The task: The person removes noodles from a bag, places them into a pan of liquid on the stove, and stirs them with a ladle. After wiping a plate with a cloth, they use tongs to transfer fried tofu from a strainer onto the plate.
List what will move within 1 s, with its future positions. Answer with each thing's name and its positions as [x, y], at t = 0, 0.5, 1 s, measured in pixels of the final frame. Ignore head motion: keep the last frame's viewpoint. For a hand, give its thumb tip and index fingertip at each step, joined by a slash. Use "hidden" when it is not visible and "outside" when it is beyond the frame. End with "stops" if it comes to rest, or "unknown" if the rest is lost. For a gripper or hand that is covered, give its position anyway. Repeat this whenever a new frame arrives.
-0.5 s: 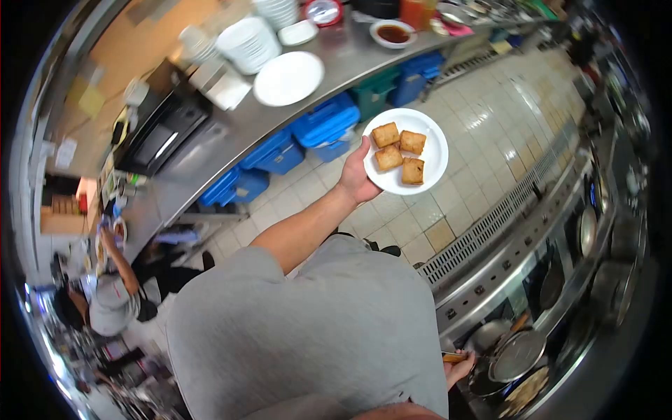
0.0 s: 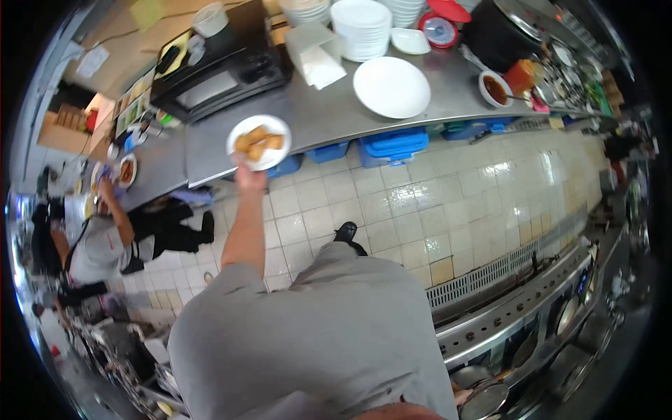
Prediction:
white plate of fried tofu: [259, 142] [219, 132] hidden
round metal mesh strainer: [485, 401] [499, 404] [519, 406]
left hand: [236, 149]/[248, 140] [246, 160]/[242, 160] [404, 198]/[397, 199]
right hand: [477, 382]/[472, 377] [479, 413]/outside [509, 408]/[508, 416]

